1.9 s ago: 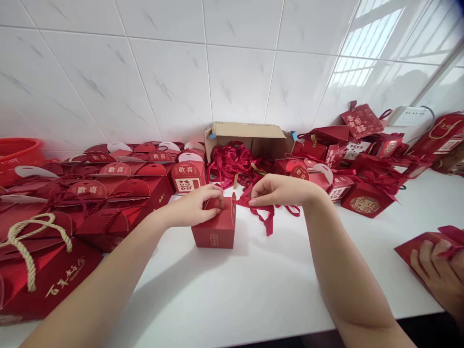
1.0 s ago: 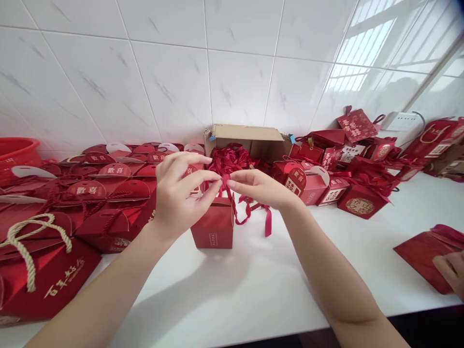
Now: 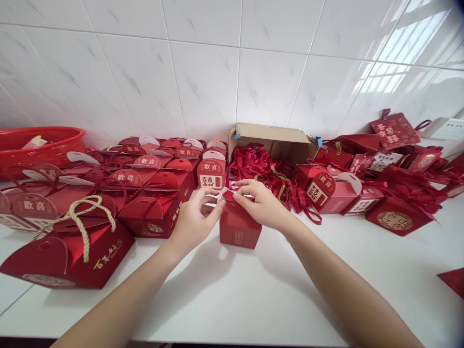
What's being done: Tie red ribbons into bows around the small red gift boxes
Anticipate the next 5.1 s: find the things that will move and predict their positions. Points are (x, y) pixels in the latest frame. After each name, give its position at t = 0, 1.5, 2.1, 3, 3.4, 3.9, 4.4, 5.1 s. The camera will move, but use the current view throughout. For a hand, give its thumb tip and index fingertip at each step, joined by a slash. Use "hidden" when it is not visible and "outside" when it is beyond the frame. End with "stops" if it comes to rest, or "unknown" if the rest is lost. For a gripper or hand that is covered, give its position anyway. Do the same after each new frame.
small red gift box: (241, 223) (245, 226) (245, 226) (245, 226) (249, 237) (249, 239) (254, 241) (248, 233)
red satin ribbon: (232, 196) (229, 199) (243, 199) (240, 202) (235, 177) (229, 167) (265, 141) (252, 172)
left hand: (228, 201)/(221, 196) (204, 222)/(198, 222) (217, 213)/(225, 197) (208, 152)/(210, 152) (252, 131)/(247, 132) (242, 103)/(239, 109) (281, 109)/(271, 120) (251, 137)/(260, 156)
right hand: (234, 194)/(234, 206) (265, 185)/(264, 193) (262, 193)/(262, 193) (307, 171)/(307, 169) (277, 137)/(267, 142) (285, 140)/(275, 144) (268, 135)/(267, 154) (272, 164)/(255, 175)

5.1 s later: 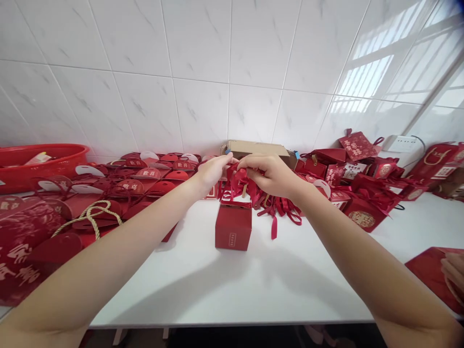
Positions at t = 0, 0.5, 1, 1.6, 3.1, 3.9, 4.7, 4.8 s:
small red gift box: (233, 226) (233, 226) (233, 226) (232, 226) (238, 228) (238, 228) (242, 236) (243, 237)
red satin ribbon: (234, 177) (240, 174) (240, 174) (239, 172) (236, 207) (238, 214) (256, 221) (258, 215)
left hand: (234, 153)/(240, 166) (242, 171)/(248, 166) (232, 165)/(235, 149) (229, 166)/(232, 151) (231, 210)/(227, 205) (236, 215)/(224, 221) (239, 226)/(239, 215) (249, 230)/(246, 220)
right hand: (247, 171)/(235, 178) (252, 163)/(241, 169) (249, 164)/(244, 167) (247, 163)/(246, 160) (248, 207)/(248, 207) (249, 217)/(261, 221) (261, 218)/(266, 230) (263, 212)/(266, 221)

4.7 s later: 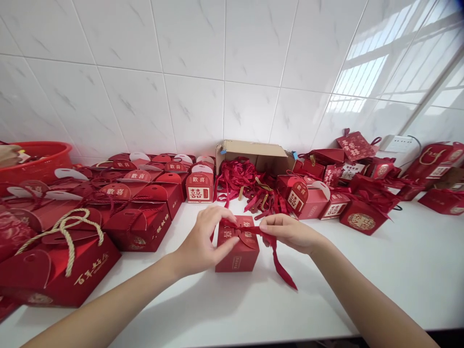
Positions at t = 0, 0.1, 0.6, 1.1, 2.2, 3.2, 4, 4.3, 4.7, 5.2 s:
small red gift box: (239, 245) (240, 246) (236, 249) (236, 248) (235, 249) (234, 251) (231, 275) (232, 269) stops
red satin ribbon: (254, 230) (257, 224) (244, 218) (234, 226) (237, 220) (239, 223) (235, 256) (235, 254) (234, 261) (238, 255)
left hand: (235, 236)/(235, 224) (247, 240)/(243, 229) (235, 213)/(231, 208) (224, 219)/(216, 234) (234, 225)/(234, 224) (238, 231)/(237, 224) (233, 249)/(243, 251) (223, 243)/(228, 249) (233, 242)/(230, 253) (239, 230)/(235, 241)
right hand: (259, 227)/(265, 239) (262, 221)/(264, 231) (244, 225)/(239, 222) (242, 225)/(238, 233) (239, 220)/(243, 216) (237, 223)/(232, 232) (251, 260)/(237, 249) (266, 251)/(241, 247) (257, 259)/(233, 257) (259, 268)/(229, 280)

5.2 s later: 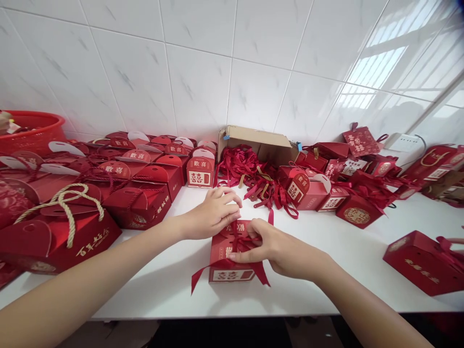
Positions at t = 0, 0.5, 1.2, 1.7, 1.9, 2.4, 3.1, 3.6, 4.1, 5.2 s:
small red gift box: (232, 253) (237, 251) (238, 251) (236, 251) (236, 252) (237, 253) (237, 248) (285, 242) (377, 231) (377, 231)
red satin ribbon: (236, 239) (241, 235) (242, 237) (240, 236) (239, 236) (236, 236) (233, 230) (287, 224) hidden (418, 226)
small red gift box: (200, 171) (200, 171) (200, 171) (200, 171) (200, 171) (200, 171) (200, 171) (200, 171) (200, 171) (217, 187)
left hand: (239, 215)/(234, 225) (246, 223)/(237, 228) (242, 236)/(232, 237) (243, 235)/(238, 233) (242, 232)/(226, 236) (242, 235)/(220, 235) (217, 200)/(228, 203) (207, 195)/(215, 197) (208, 196)/(213, 197) (213, 197)/(211, 169)
right hand: (256, 252)/(227, 260) (260, 232)/(249, 233) (259, 222)/(256, 218) (249, 234)/(251, 235) (247, 232)/(250, 240) (256, 224)/(251, 233) (252, 222)/(247, 215) (302, 218)/(299, 220) (336, 196)/(328, 192) (369, 119)/(361, 114)

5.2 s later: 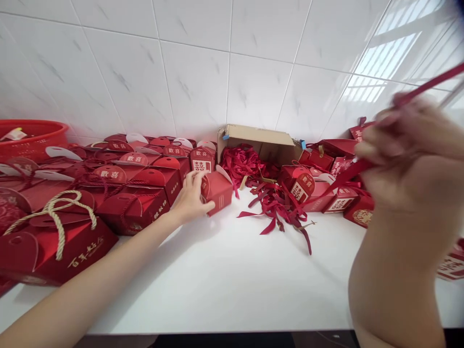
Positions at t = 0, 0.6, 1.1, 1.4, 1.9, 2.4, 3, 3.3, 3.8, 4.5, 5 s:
small red gift box: (215, 190) (219, 222) (224, 228) (226, 232) (228, 234) (233, 241) (234, 252) stops
red satin ribbon: (377, 140) (266, 220) (265, 231) (261, 233) (260, 232) (257, 244) (252, 259) (251, 261) (252, 261) (236, 229) (242, 231)
left hand: (212, 200)/(210, 171) (200, 239)/(212, 199) (204, 248)/(219, 207) (205, 252)/(222, 210) (205, 252)/(223, 211) (212, 255)/(220, 214) (216, 261)/(216, 223) (205, 231)/(216, 229) (208, 218)/(209, 222) (197, 258)/(203, 249) (188, 205)/(191, 205)
right hand: (390, 113)/(380, 108) (248, 200)/(250, 209) (243, 207)/(232, 199) (245, 213)/(245, 221) (250, 211)/(253, 218) unknown

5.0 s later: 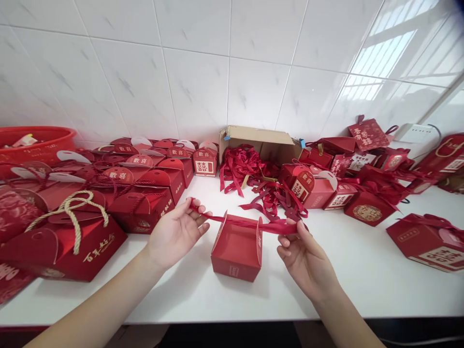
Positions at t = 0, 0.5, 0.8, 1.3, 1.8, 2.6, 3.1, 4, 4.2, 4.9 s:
small red gift box: (238, 248) (236, 247) (237, 247) (236, 257) (230, 266) (235, 267) (235, 263) (241, 248) stops
red satin ribbon: (245, 223) (243, 232) (238, 228) (254, 225) (226, 196) (253, 154) (245, 183) (241, 222) (241, 231) (242, 232)
left hand: (193, 202)/(196, 202) (193, 233)/(198, 224) (179, 221)/(183, 214) (203, 152)/(208, 146) (237, 143)/(239, 141) (253, 161)/(247, 156) (249, 173)/(239, 159) (164, 218)/(182, 201) (166, 237)/(180, 235) (234, 235)/(219, 225)
right hand: (298, 221)/(289, 222) (282, 240)/(284, 244) (294, 231)/(294, 232) (316, 165)/(306, 162) (290, 140)/(282, 139) (278, 136)/(271, 136) (263, 182)/(246, 185) (316, 218)/(320, 228) (309, 235)/(308, 238) (255, 235)/(249, 221)

